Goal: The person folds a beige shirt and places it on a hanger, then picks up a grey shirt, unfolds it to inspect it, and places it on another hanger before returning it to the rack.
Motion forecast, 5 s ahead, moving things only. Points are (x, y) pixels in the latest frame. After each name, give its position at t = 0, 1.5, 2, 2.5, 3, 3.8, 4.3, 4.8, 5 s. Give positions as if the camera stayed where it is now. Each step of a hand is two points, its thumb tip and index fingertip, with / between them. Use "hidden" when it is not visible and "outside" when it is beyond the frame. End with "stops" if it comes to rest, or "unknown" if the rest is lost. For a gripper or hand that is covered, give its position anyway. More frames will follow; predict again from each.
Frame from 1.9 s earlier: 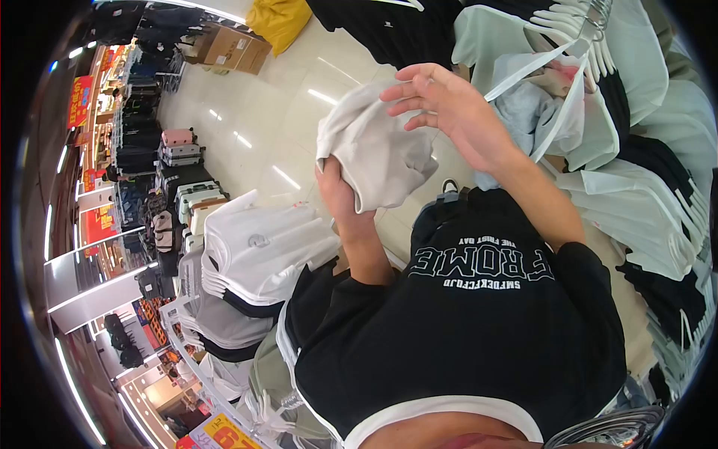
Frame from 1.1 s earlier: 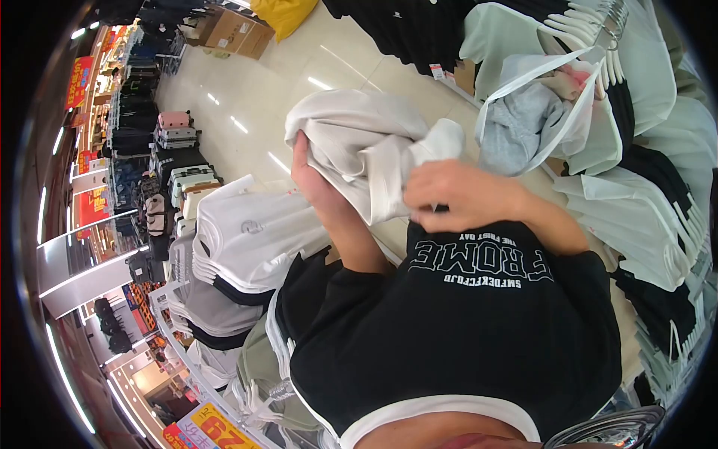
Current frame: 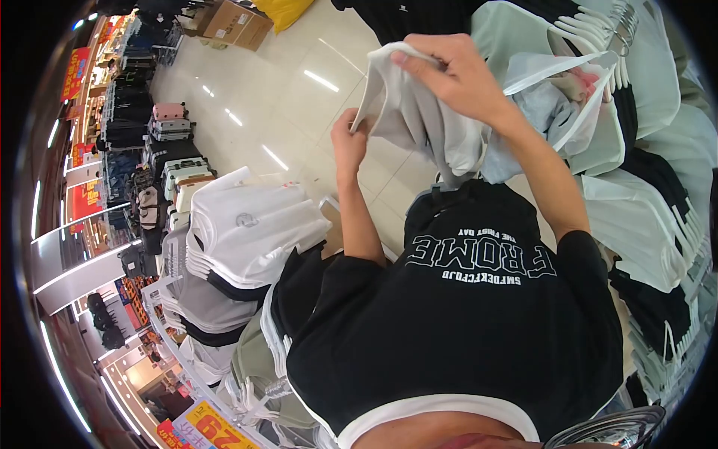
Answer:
beige T-shirt: (421, 112) (345, 235) (407, 309) (470, 370) (531, 415) (540, 438) (567, 440) (575, 442) (572, 445)
left hand: (363, 123)/(366, 116) (330, 206)/(324, 203) (402, 314)/(392, 317) (474, 407)/(468, 411) (548, 416)/(543, 421) (549, 441)/(547, 444) (577, 435)/(573, 438) (585, 444)/(586, 442) (579, 448)/(577, 447)
right hand: (399, 60)/(413, 64) (361, 197)/(353, 176) (407, 282)/(392, 281) (450, 328)/(439, 338) (502, 418)/(501, 421) (519, 438)/(520, 436) (558, 445)/(557, 445) stops

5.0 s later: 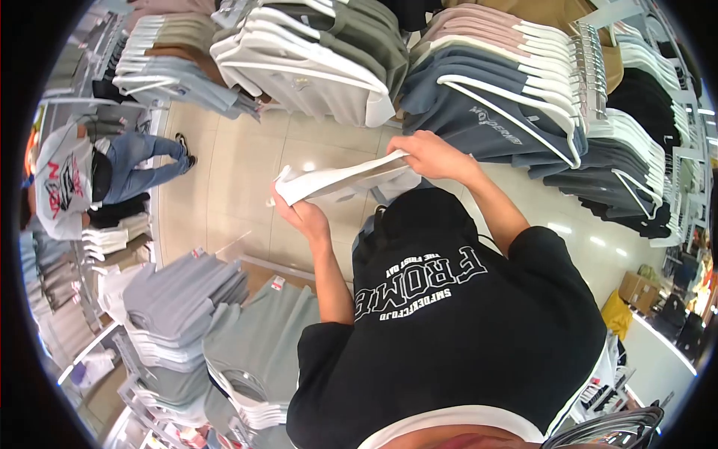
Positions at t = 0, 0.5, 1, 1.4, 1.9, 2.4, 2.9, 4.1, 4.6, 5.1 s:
beige T-shirt: (342, 182) (306, 112) (255, 94) (240, 110) (253, 110) (286, 145) (244, 134) (276, 155) (251, 176) (282, 180)
white plastic hanger: (305, 56) (297, 65) (274, 72) (297, 59) (335, 178) (360, 180) (303, 175) (308, 159) (311, 177) (344, 198)
left hand: (286, 187)/(284, 175) (260, 110)/(274, 106) (219, 90)/(229, 84) (231, 85)/(238, 89) (213, 80)/(221, 79) (248, 74)/(259, 81) (209, 73)/(220, 60) (265, 145)/(253, 144) (248, 141)/(262, 124) (254, 145)/(268, 133)
right hand: (404, 157)/(393, 150) (357, 66)/(366, 54) (312, 93)/(322, 89) (327, 108)/(354, 117) (407, 267)/(428, 272) (421, 290)/(434, 296) (359, 294)/(372, 289) (336, 247)/(343, 243) (390, 234)/(383, 227) (307, 192)/(325, 184)

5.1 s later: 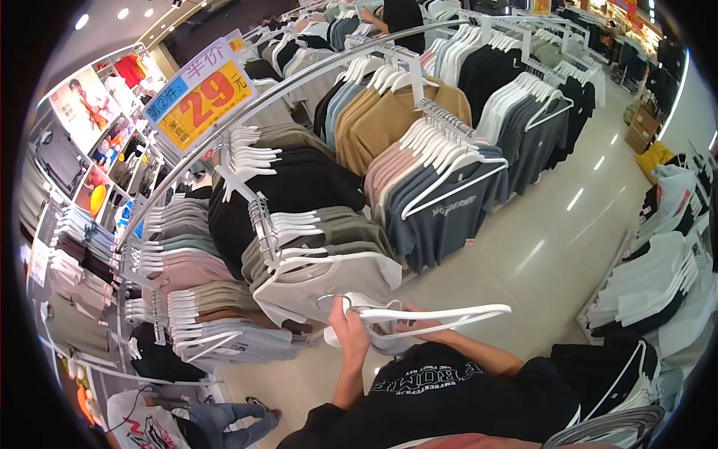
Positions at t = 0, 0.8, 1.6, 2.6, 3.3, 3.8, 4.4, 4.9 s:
beige T-shirt: (376, 326) (414, 315) (403, 316) (362, 327) (328, 291) (332, 294) (340, 297) (339, 292)
white plastic hanger: (417, 317) (412, 304) (401, 312) (342, 330) (301, 269) (313, 271) stops
left hand: (350, 308)/(352, 299) (380, 323)/(385, 326) (392, 329)/(392, 331) (338, 303)/(340, 322) (287, 297)/(278, 285) (277, 319)/(278, 313) (282, 318)/(287, 320) (299, 323)/(296, 320)
right hand: (395, 329)/(400, 317) (452, 267)/(453, 260) (482, 265)/(481, 252) (405, 314)/(402, 307) (336, 270)/(345, 263) (368, 261)/(371, 256) (372, 258)/(375, 256) (397, 272)/(403, 273)

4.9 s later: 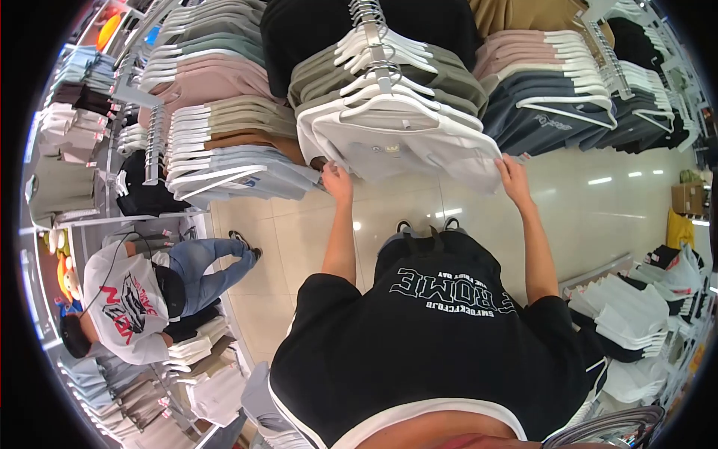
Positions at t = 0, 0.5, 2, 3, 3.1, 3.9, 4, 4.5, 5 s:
grey T-shirt: hidden hidden (684, 257) (684, 257) (684, 257) (688, 263) (694, 260) (695, 241) (707, 232)
left hand: (339, 167)/(334, 163) (416, 196)/(411, 191) (574, 185)/(571, 185) (642, 189)/(640, 190) (656, 197)/(654, 198) (693, 238)/(690, 240) (696, 242)/(693, 245) (694, 240)/(689, 245) (714, 229)/(712, 238)
right hand: (498, 160)/(501, 164) (509, 177)/(512, 177) (575, 274)/(569, 276) (680, 248)/(679, 248) (690, 249)/(689, 251) (694, 259)/(695, 260) (700, 260)/(702, 260) (712, 229)/(715, 229) (707, 243)/(710, 244)

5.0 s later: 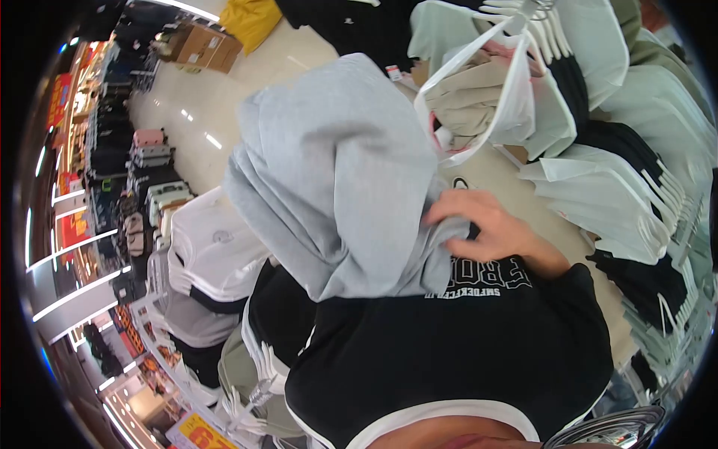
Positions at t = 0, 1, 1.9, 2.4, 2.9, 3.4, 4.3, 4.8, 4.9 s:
grey T-shirt: (342, 180) (410, 170) (420, 161) (396, 198) (388, 205) (501, 280) (563, 375) (587, 400) (589, 406)
left hand: (290, 185)/(315, 135) (305, 170)/(289, 165) (388, 202)/(360, 166) (330, 212)/(352, 171) (355, 248)/(374, 200) (516, 295)/(522, 281) (607, 354)/(601, 356) (593, 406)/(598, 407) (589, 409)/(592, 411)
right hand: (450, 240)/(432, 225) (502, 159)/(501, 143) (429, 117)/(418, 106) (424, 185)/(418, 143) (452, 225)/(455, 218) (519, 340)/(523, 336) (550, 419)/(550, 419) (593, 421)/(590, 423) (594, 421)/(590, 424)

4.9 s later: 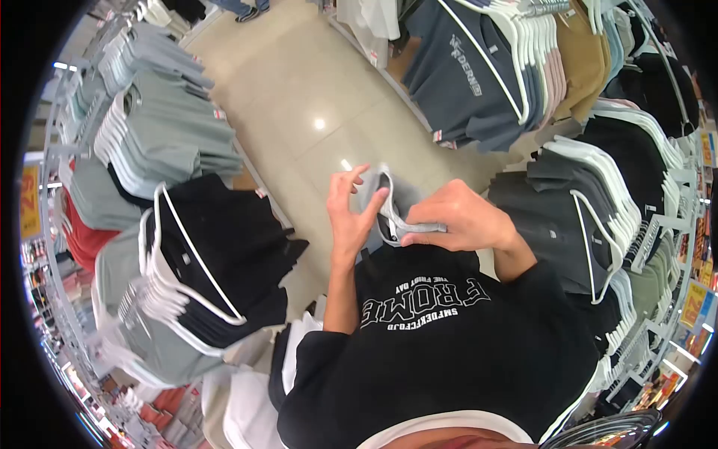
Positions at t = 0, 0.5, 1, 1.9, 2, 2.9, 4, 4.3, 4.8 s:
grey T-shirt: (390, 208) (351, 16) outside outside outside outside outside outside outside
left hand: (384, 191)/(368, 167) (347, 12)/(361, 22) outside outside outside outside outside outside outside
right hand: (409, 243)/(420, 228) (338, 20)/(343, 20) outside outside outside outside outside outside outside

